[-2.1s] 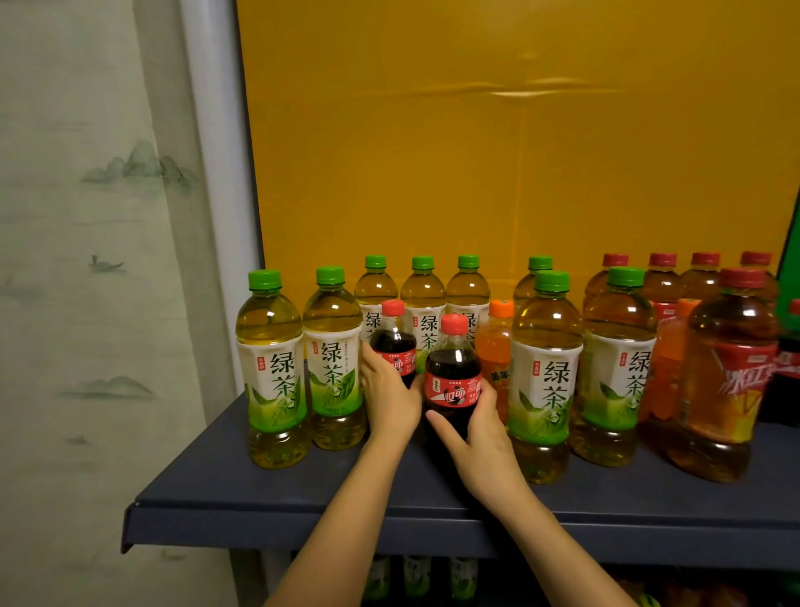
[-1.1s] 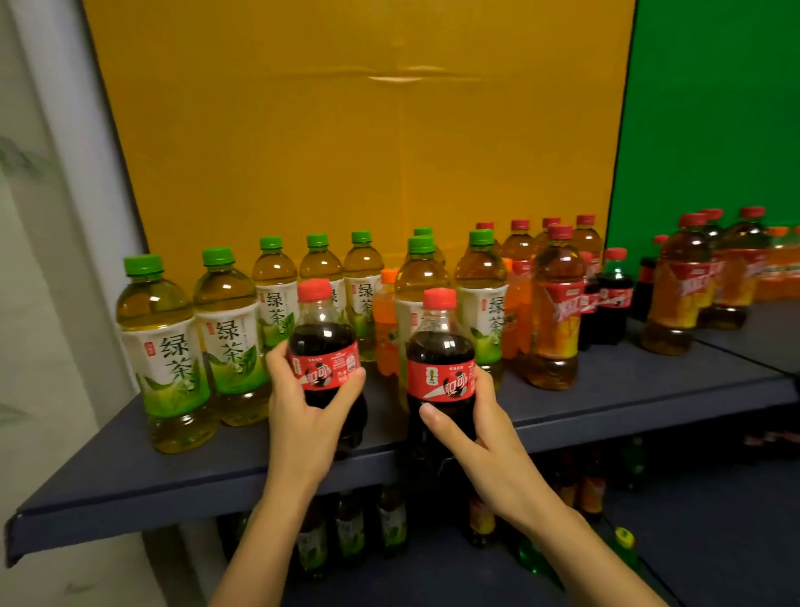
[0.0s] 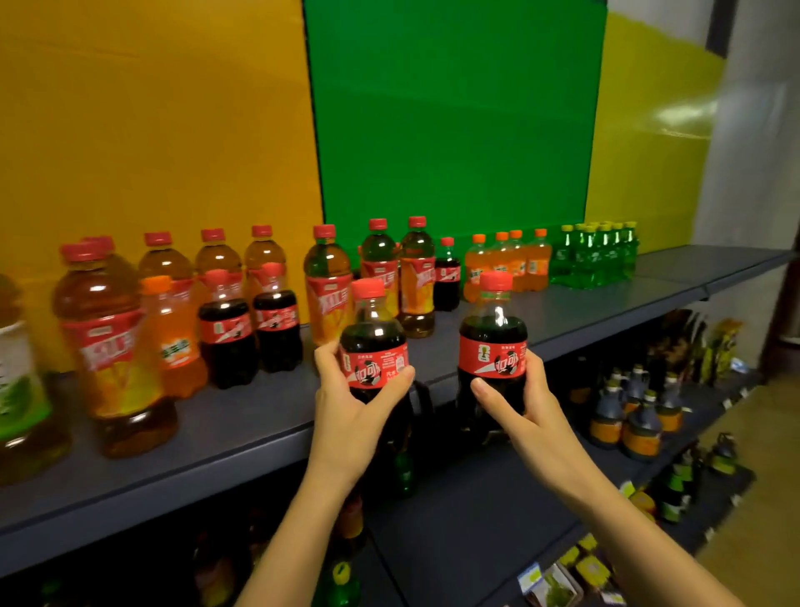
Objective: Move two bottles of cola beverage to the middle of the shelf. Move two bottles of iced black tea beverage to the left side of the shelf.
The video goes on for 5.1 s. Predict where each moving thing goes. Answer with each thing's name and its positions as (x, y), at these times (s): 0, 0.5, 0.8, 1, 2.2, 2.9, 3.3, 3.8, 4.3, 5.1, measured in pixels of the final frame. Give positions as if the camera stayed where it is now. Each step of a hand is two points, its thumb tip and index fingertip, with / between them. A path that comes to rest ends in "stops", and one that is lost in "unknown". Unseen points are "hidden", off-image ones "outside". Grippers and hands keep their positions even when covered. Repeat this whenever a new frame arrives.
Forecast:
small cola bottle: (374, 365) (476, 290) (474, 287) (464, 284) (439, 285) stops
small cola bottle: (492, 358) (523, 277) (503, 271) (492, 273) (465, 279) stops
iced black tea bottle: (380, 275) (380, 275) (380, 275) (380, 275) (380, 275) (380, 275) (380, 275) (379, 282) (402, 291) (321, 310)
iced black tea bottle: (418, 277) (418, 277) (418, 277) (418, 277) (418, 277) (418, 277) (418, 277) (415, 278) (434, 285) (366, 277)
left hand: (411, 370)/(365, 334) (500, 291)/(465, 268) (491, 289)/(462, 266) (481, 286)/(453, 266) (456, 301)/(429, 278) (458, 300)/(457, 294) (408, 289)/(362, 265) (403, 294)/(375, 275) (424, 301)/(391, 275) (350, 321)/(307, 288)
right hand: (480, 383)/(493, 333) (513, 292)/(520, 266) (497, 285)/(498, 263) (489, 284)/(484, 265) (469, 301)/(464, 276) (487, 276)/(491, 258) (433, 277)/(440, 239) (400, 291)/(416, 266) (420, 297)/(429, 272) (352, 290)/(362, 263)

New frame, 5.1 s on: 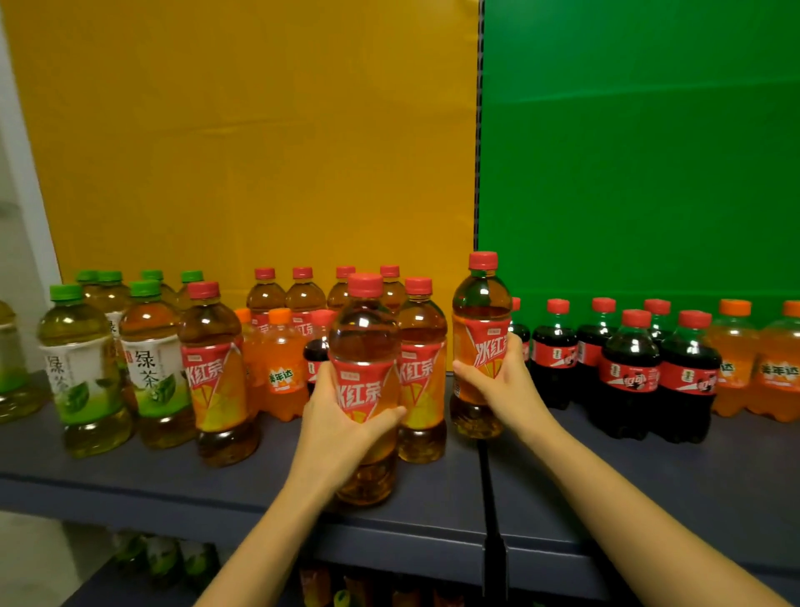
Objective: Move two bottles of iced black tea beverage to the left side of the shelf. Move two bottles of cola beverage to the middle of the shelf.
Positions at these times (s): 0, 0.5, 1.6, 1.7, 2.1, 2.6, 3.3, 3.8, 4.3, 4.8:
iced black tea bottle: (365, 390) (373, 392) (389, 385) stops
iced black tea bottle: (481, 345) (466, 355) (467, 348) stops
small cola bottle: (319, 359) (319, 359) (319, 359) (319, 359) (331, 365) (320, 375) (260, 414) (239, 418) (486, 389) (541, 395)
small cola bottle: (366, 367) (366, 367) (366, 367) (366, 367) (353, 364) (368, 369) (318, 407) (305, 447) (573, 393) (602, 399)
left hand: (410, 410)/(370, 355) (416, 414)/(377, 359) (318, 381)/(299, 347) (324, 379)/(303, 333) (334, 352)/(302, 308) (332, 375)/(301, 321) (275, 402)/(246, 360) (250, 403)/(243, 350) (526, 373)/(492, 321) (577, 391)/(544, 344)
right hand: (451, 362)/(479, 327) (439, 372)/(465, 334) (293, 407)/(281, 370) (284, 395)/(291, 347) (336, 343)/(373, 304) (335, 349)/(383, 335) (276, 377)/(333, 356) (259, 420)/(326, 372) (556, 361)/(576, 327) (591, 378)/(600, 349)

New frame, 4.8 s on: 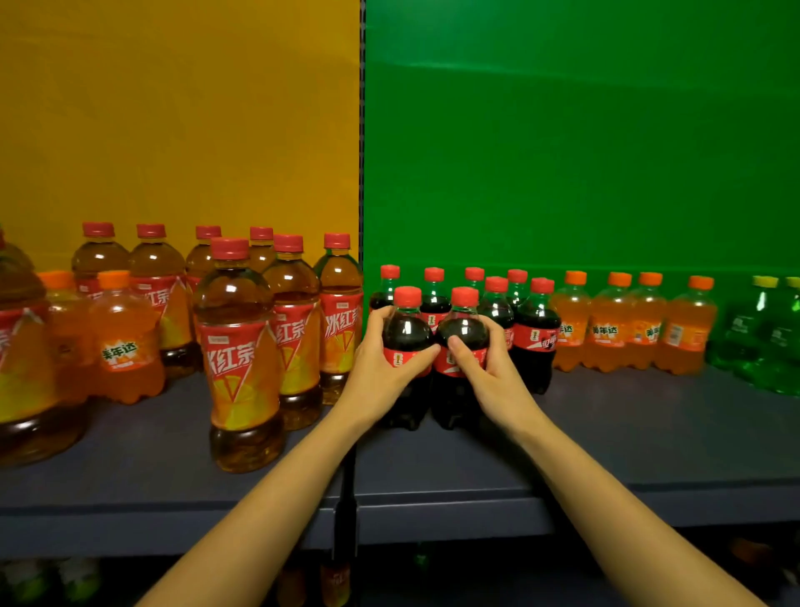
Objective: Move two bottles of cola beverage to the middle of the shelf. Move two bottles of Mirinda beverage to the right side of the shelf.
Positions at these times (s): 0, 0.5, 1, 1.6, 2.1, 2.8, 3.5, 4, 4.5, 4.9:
small cola bottle: (408, 358) (400, 352) (395, 343) (395, 338) stops
small cola bottle: (461, 358) (454, 355) (442, 344) (443, 337) stops
orange Mirinda bottle: (68, 338) (68, 338) (68, 338) (68, 338) (68, 338) (68, 338) (68, 338) (55, 332) (79, 341) (116, 353)
orange Mirinda bottle: (125, 338) (125, 338) (125, 338) (125, 338) (125, 338) (125, 338) (124, 338) (158, 353) (167, 358) (160, 370)
left hand: (438, 351)/(410, 307) (420, 384)/(382, 344) (411, 369)/(381, 326) (410, 367)/(372, 319) (407, 372)/(373, 320) (124, 407)/(127, 394) (90, 392)/(50, 335) (108, 361)/(20, 319) (108, 337)/(67, 329) (151, 346)/(101, 330)
right hand: (449, 338)/(461, 311) (439, 394)/(462, 350) (430, 371)/(455, 351) (443, 361)/(463, 347) (439, 362)/(445, 361) (139, 414)/(118, 405) (83, 353)/(155, 323) (116, 367)/(186, 335) (125, 371)/(196, 337) (115, 380)/(180, 342)

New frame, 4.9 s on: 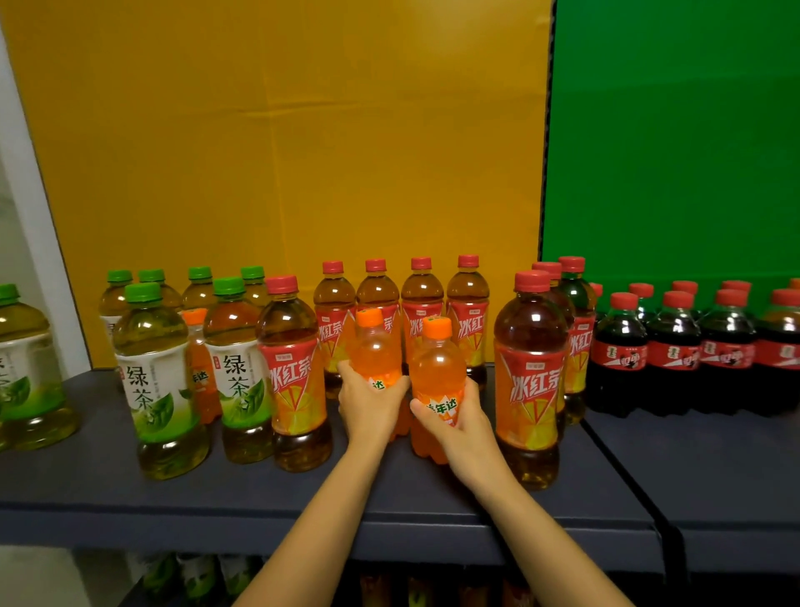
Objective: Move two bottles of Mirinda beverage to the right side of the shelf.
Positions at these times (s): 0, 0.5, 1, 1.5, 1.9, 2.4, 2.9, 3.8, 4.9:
orange Mirinda bottle: (376, 375) (396, 404) (786, 488) outside outside outside outside outside hidden
orange Mirinda bottle: (439, 392) (486, 444) outside outside outside outside outside outside hidden
left hand: (409, 370)/(360, 356) (442, 398)/(401, 363) outside/(749, 402) outside outside outside outside outside outside
right hand: (409, 401)/(437, 365) (459, 460)/(470, 403) outside outside outside outside outside outside outside

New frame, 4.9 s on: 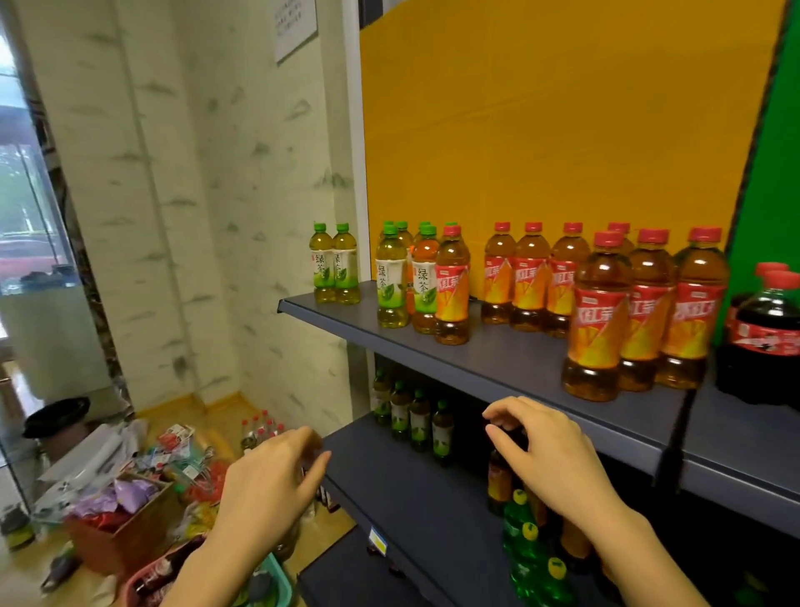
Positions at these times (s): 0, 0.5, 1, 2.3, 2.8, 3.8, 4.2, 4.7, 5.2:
orange Mirinda bottle: hidden (395, 273) hidden (399, 283) (375, 283) (359, 295) (411, 330) (570, 414) outside
orange Mirinda bottle: hidden hidden (407, 273) (407, 273) (420, 282) (369, 295) (404, 341) (604, 467) outside
left hand: (336, 448)/(327, 448) (315, 336)/(311, 336) (352, 298)/(351, 291) (389, 277)/(403, 265) (381, 282)/(373, 264) (351, 291)/(361, 271) (397, 325)/(402, 300) (567, 412)/(561, 365) outside
right hand: (485, 423)/(477, 414) (401, 318)/(398, 310) (385, 296)/(386, 288) (412, 283)/(432, 265) (414, 292)/(438, 278) (371, 303)/(402, 293) (413, 344)/(440, 346) (630, 474)/(661, 466) outside

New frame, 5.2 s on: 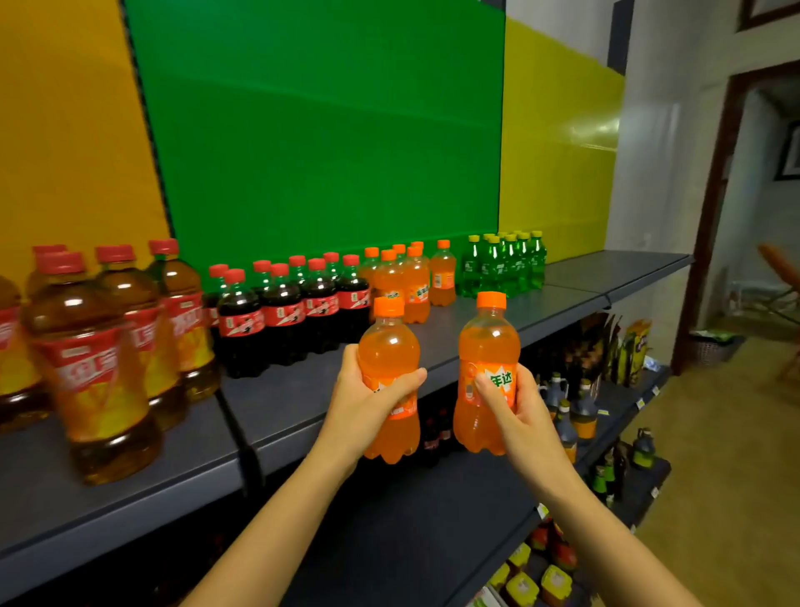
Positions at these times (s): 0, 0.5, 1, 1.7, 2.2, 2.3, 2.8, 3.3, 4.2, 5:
orange Mirinda bottle: (389, 282) (389, 282) (389, 282) (389, 282) (389, 282) (389, 282) (389, 282) (389, 282) (410, 283) (428, 276)
orange Mirinda bottle: (390, 380) (455, 296) (466, 284) (451, 283) (441, 281) (440, 282) (444, 280) stops
orange Mirinda bottle: (488, 374) (515, 286) (497, 269) (471, 278) (460, 276) (461, 276) (463, 275) (464, 275) (464, 275) (487, 263)
left hand: (424, 365)/(393, 341) (476, 289)/(455, 267) (485, 279)/(457, 263) (471, 294)/(443, 279) (457, 293)/(433, 279) (456, 293)/(431, 279) (453, 290)/(429, 271) (447, 284)/(434, 274) (429, 289)/(398, 271) (411, 311)/(401, 308)
right hand: (482, 376)/(485, 349) (512, 285)/(516, 273) (492, 272)/(491, 261) (466, 292)/(462, 275) (457, 296)/(457, 278) (458, 296)/(458, 278) (460, 292)/(460, 275) (461, 290)/(459, 273) (454, 287)/(444, 266) (475, 283)/(477, 273)

